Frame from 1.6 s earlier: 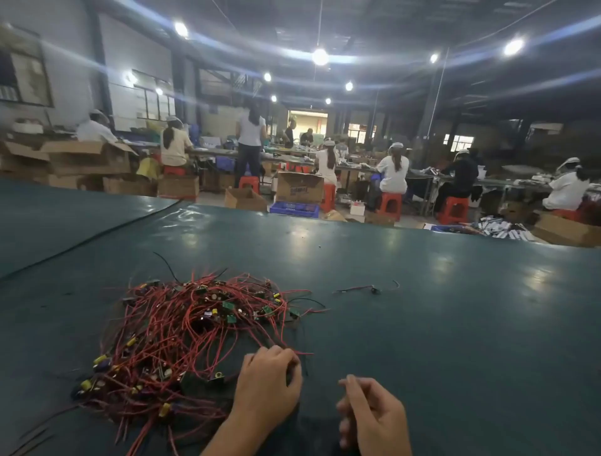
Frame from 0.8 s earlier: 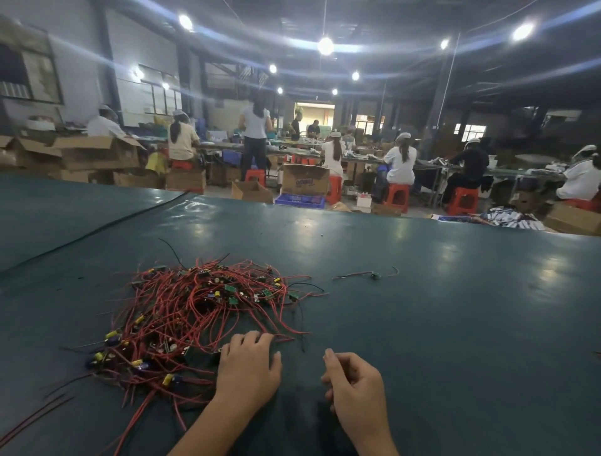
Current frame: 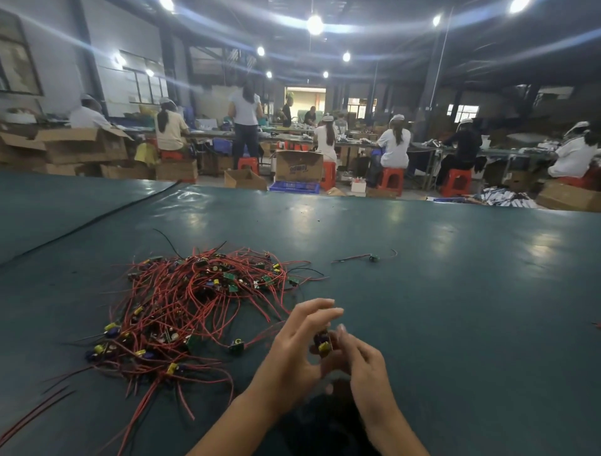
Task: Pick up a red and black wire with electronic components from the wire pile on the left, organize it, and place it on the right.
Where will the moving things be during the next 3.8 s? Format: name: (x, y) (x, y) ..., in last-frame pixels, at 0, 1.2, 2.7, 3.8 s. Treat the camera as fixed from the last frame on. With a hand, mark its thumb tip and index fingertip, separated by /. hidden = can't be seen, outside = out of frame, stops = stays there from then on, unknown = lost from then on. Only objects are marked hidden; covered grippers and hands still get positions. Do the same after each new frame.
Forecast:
red and black wire with small circuit board: (323, 344) (334, 333) (324, 329) (321, 330)
left hand: (344, 347)/(341, 303) (324, 323)/(322, 329) (337, 337)/(331, 333) (331, 336)/(326, 331)
right hand: (334, 331)/(313, 344) (338, 331)/(336, 330) (364, 325)/(369, 331) (388, 326)/(383, 324)

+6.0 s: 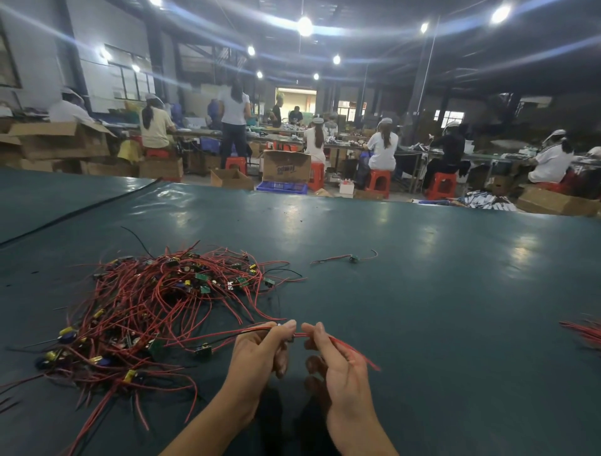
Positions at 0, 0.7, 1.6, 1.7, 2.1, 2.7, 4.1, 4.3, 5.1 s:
red and black wire with small circuit board: (286, 332) (284, 332) (294, 338) (287, 333) (285, 331) (307, 334) (419, 347) stops
red and black wire with small circuit board: (203, 351) (203, 351) (203, 351) (203, 351) (203, 351) (203, 351) (249, 334) (263, 338) (297, 360)
left hand: (298, 323)/(295, 346) (287, 328)/(270, 353) (295, 330)/(286, 360) (287, 327)/(280, 353) (291, 325)/(276, 354) (326, 348)/(318, 351) (258, 335)/(274, 327) (280, 335)/(290, 320) (303, 358)/(297, 334)
right hand: (317, 321)/(303, 327) (349, 322)/(324, 331) (315, 325)/(301, 332) (333, 322)/(320, 324) (354, 319)/(331, 325) (316, 322)/(297, 341) (316, 332)/(328, 310) (292, 332)/(312, 313) (344, 328)/(339, 328)

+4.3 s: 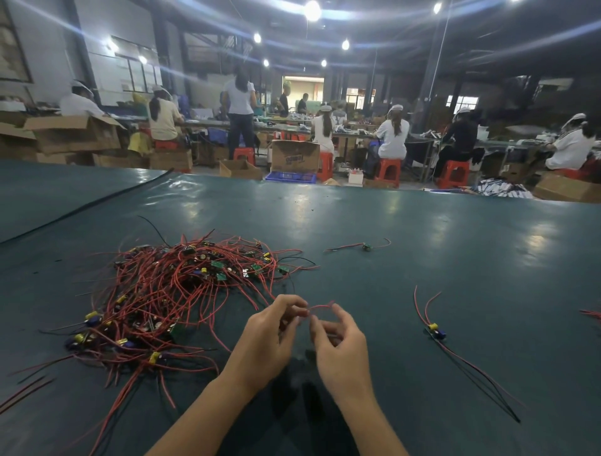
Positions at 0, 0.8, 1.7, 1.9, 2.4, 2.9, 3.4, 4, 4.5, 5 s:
red and black wire with small circuit board: (282, 321) (316, 342) (326, 323) (313, 326) (312, 317) (311, 324) (310, 324) (293, 311) (319, 322) (300, 318)
left hand: (296, 319)/(307, 304) (320, 342)/(313, 319) (321, 312)/(313, 349) (303, 302)/(311, 342) (292, 296)/(316, 332) (321, 310)/(322, 336) (317, 312)/(319, 337) (301, 299)/(306, 322) (324, 313)/(320, 339) (315, 307)/(309, 329)
right hand: (308, 316)/(327, 298) (360, 313)/(355, 313) (329, 311)/(318, 316) (322, 312)/(311, 319) (353, 307)/(344, 312) (360, 303)/(354, 307) (382, 308)/(377, 298) (397, 294)/(390, 288) (319, 311)/(306, 317) (370, 302)/(363, 299)

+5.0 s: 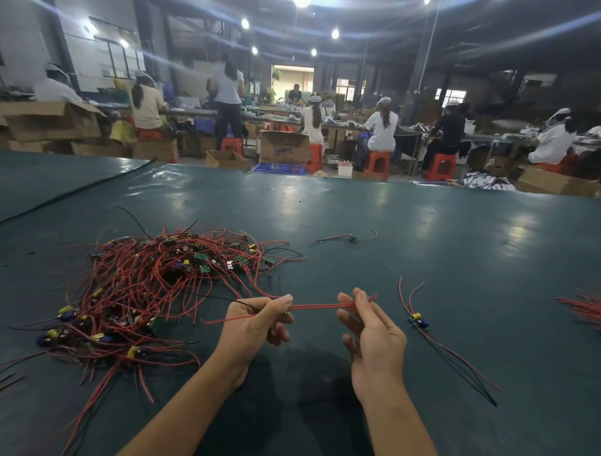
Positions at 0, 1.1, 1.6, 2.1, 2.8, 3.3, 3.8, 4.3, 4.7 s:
red and black wire with small circuit board: (281, 309) (298, 321) (307, 306) (290, 314) (281, 311) (283, 309) (292, 315) (293, 317) (272, 310)
left hand: (299, 298)/(293, 320) (299, 294)/(291, 334) (304, 305)/(298, 326) (300, 301)/(293, 329) (291, 299)/(280, 322) (298, 298)/(291, 329) (307, 304)/(297, 333) (307, 307)/(293, 336) (288, 296)/(278, 328)
right hand: (355, 292)/(348, 290) (298, 306)/(288, 326) (308, 304)/(305, 311) (293, 312)/(287, 321) (352, 301)/(351, 306) (296, 302)/(287, 301) (305, 301)/(296, 312) (354, 297)/(352, 315) (375, 307)/(377, 320)

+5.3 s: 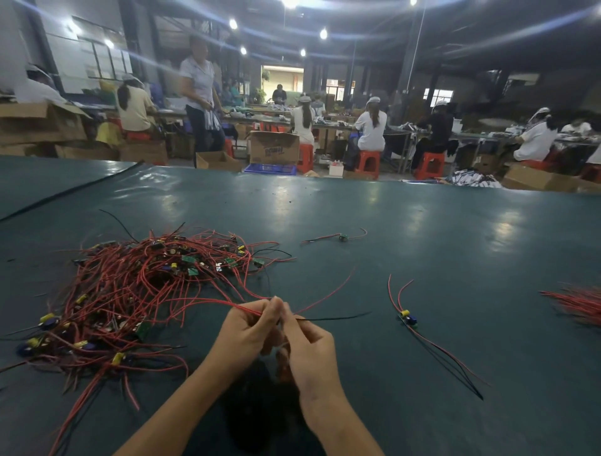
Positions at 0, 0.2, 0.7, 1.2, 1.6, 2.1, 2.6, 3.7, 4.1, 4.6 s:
red and black wire with small circuit board: (274, 315) (296, 303) (398, 328) stops
red and black wire with small circuit board: hidden hidden hidden hidden hidden hidden (246, 313) (279, 308) (285, 314) (286, 306)
left hand: (279, 300)/(287, 326) (279, 299)/(296, 333) (268, 291)/(286, 329) (236, 302)/(226, 277) (193, 298)/(173, 276) (189, 290)/(194, 291) (276, 307)/(277, 311) (264, 287)/(283, 294) (271, 291)/(292, 299) (292, 301)/(299, 304)
right hand: (277, 302)/(261, 323) (306, 293)/(288, 300) (396, 317)/(390, 321) (350, 312)/(349, 306) (347, 315)/(343, 304) (345, 315)/(340, 304) (323, 301)/(313, 305) (329, 293)/(336, 299) (308, 300)/(292, 314) (309, 302)/(292, 298)

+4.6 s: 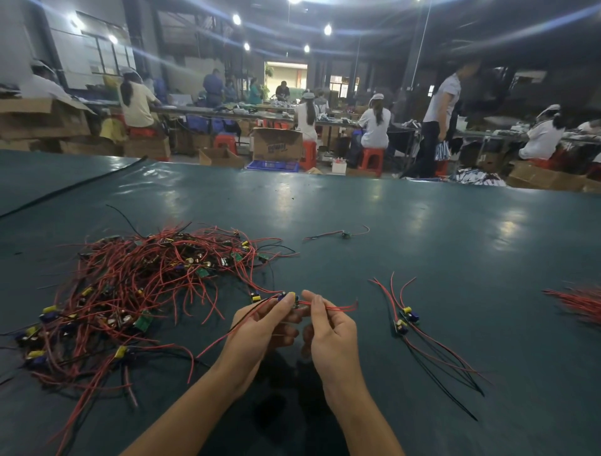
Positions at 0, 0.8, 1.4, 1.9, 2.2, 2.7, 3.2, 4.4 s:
red and black wire with small circuit board: (289, 301) (291, 309) (283, 307) (267, 301) (263, 299) (272, 297) (245, 271) (299, 302)
left hand: (295, 296)/(302, 300) (296, 295)/(298, 316) (291, 291)/(291, 316) (273, 285)/(262, 301) (271, 284)/(259, 303) (271, 279)/(279, 285) (245, 268)/(257, 268) (302, 301)/(307, 330)
right hand: (312, 297)/(295, 293) (304, 299)/(293, 316) (351, 293)/(341, 294) (351, 287)/(334, 292) (358, 286)/(338, 289) (361, 288)/(345, 291) (345, 286)/(327, 296) (308, 298)/(299, 308)

